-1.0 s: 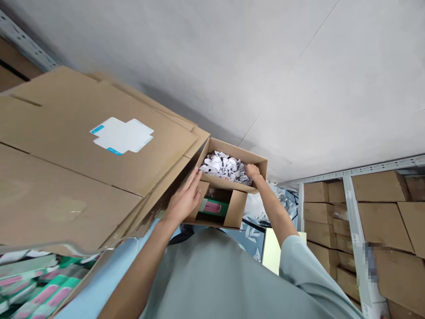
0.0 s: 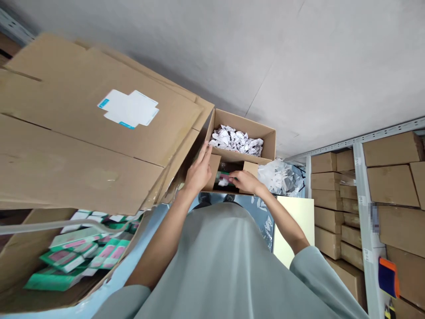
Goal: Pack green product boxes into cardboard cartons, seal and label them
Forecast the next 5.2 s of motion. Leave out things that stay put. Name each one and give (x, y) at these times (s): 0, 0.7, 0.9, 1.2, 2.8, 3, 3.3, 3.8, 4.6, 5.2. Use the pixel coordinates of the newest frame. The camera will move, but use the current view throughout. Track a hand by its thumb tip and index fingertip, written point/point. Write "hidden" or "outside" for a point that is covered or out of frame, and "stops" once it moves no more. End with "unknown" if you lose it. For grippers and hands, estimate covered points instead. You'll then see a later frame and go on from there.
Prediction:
small brown cardboard carton: (230, 176) (230, 176) (230, 176) (230, 176) (225, 178) (229, 181) (263, 201) (317, 259) (323, 268) (322, 267)
crumpled white paper wad: (224, 182) (218, 184) (218, 184) (218, 184) (219, 189) (221, 190) (251, 205) (299, 252) (307, 260) hidden
crumpled white paper wad: hidden hidden (223, 133) (226, 135) (228, 188) (229, 191) (258, 210) (303, 261) (309, 270) hidden
left hand: (206, 166)/(211, 144) (206, 165)/(210, 142) (205, 163)/(209, 142) (205, 165)/(209, 143) (203, 175)/(192, 163) unknown
right hand: (232, 180)/(227, 181) (232, 140)/(226, 134) (224, 134)/(219, 130) (226, 137)/(221, 130) (251, 182)/(247, 178) (252, 190)/(248, 186) (282, 223)/(276, 214) (319, 285)/(310, 273) (319, 299)/(312, 286) (313, 284)/(329, 294)

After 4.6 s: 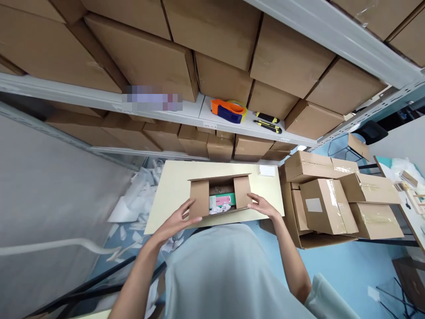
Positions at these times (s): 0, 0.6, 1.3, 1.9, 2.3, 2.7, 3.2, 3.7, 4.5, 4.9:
small brown cardboard carton: (220, 197) (220, 197) (220, 196) (218, 193) (217, 193) stops
orange and blue tape dispenser: (229, 111) (229, 111) (229, 111) (229, 111) (229, 111) (229, 111) (222, 109) (219, 157) (213, 194) (212, 198)
left hand: (200, 215)/(196, 197) (205, 204)/(182, 179) (198, 196)/(193, 192) (197, 189)/(192, 186) (196, 187)/(200, 184) (213, 133)/(220, 131) (215, 128)/(220, 123) (212, 175)/(214, 171) (188, 200)/(185, 184) (181, 206)/(189, 194)
right hand: (247, 205)/(245, 194) (243, 195)/(254, 173) (245, 191)/(247, 185) (243, 189)/(245, 189) (245, 183)/(243, 184) (238, 122)/(234, 120) (225, 118)/(225, 110) (216, 165)/(218, 160) (210, 208)/(212, 197) (218, 215)/(216, 207)

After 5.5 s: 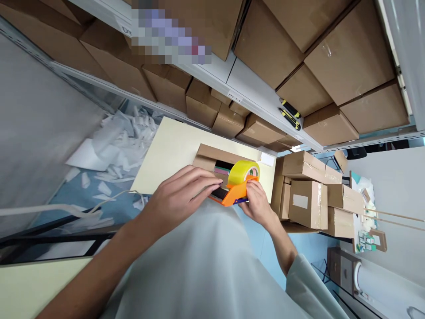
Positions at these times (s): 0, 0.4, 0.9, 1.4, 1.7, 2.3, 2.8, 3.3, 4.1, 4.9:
orange and blue tape dispenser: (238, 184) (236, 186) (245, 189) (242, 162) (235, 164) (231, 169) (232, 170) (232, 172) (244, 172) (271, 177)
left hand: (214, 185)/(222, 187) (209, 193)/(213, 199) (192, 174)/(188, 178) (190, 159)/(186, 163) (190, 157)/(185, 161) (191, 162)/(186, 164) (194, 163)/(185, 155) (194, 173)/(194, 159) (199, 161)/(199, 165) (195, 162)/(197, 169)
right hand: (238, 198)/(234, 193) (235, 202)/(233, 195) (245, 200)/(250, 196) (244, 168)/(248, 169) (236, 170)/(240, 171) (231, 176)/(237, 175) (230, 179)/(238, 177) (228, 181)/(236, 178) (241, 179)/(248, 178) (270, 183)/(272, 182)

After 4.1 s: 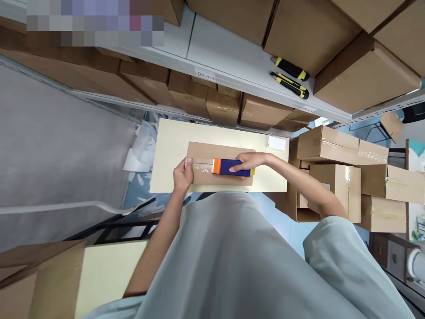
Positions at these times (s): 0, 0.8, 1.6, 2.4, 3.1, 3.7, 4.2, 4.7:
small brown cardboard carton: (220, 165) (214, 164) (216, 163) (206, 167) (206, 167) (216, 165) stops
orange and blue tape dispenser: (232, 167) (276, 166) (270, 167) (254, 132) (240, 90) (226, 45) stops
left hand: (190, 158)/(194, 162) (189, 160)/(191, 167) (192, 160)/(195, 162) (229, 146)/(243, 134) (197, 99)/(207, 82) (181, 167)/(178, 158) (204, 162)/(189, 154) (218, 161)/(192, 147)
right hand: (227, 177)/(241, 173) (273, 174)/(278, 172) (260, 174)/(261, 172) (253, 145)/(255, 138) unknown

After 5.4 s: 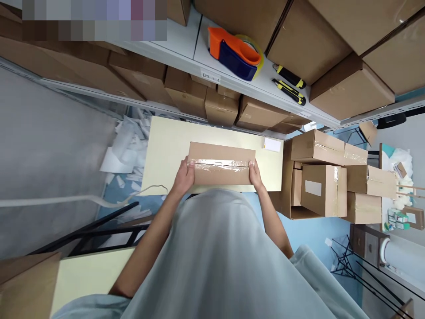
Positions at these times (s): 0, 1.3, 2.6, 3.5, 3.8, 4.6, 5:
right hand: (251, 160)/(253, 153) (238, 160)/(259, 152) (246, 159)/(251, 156) (254, 176)/(255, 170) (263, 160)/(263, 155) (260, 149)/(258, 147) (263, 147)/(259, 146)

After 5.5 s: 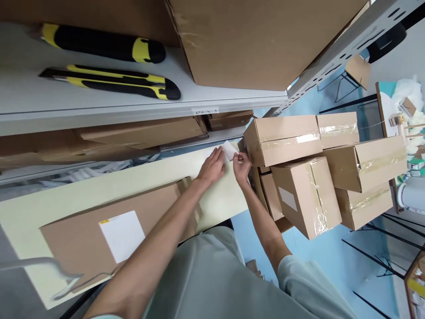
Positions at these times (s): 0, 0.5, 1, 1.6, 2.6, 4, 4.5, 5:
white shipping label: (229, 151) (235, 157) (236, 160) (237, 157) (229, 194) outside outside (5, 317)
left hand: (222, 166)/(224, 150) (221, 167)/(229, 153) (221, 165)/(228, 154) (226, 165)/(230, 153) (215, 205)/(223, 190) unknown
right hand: (236, 153)/(234, 154) (240, 163)/(236, 167) (238, 169)/(235, 174) (240, 165)/(237, 169) (221, 210)/(221, 212) outside outside outside

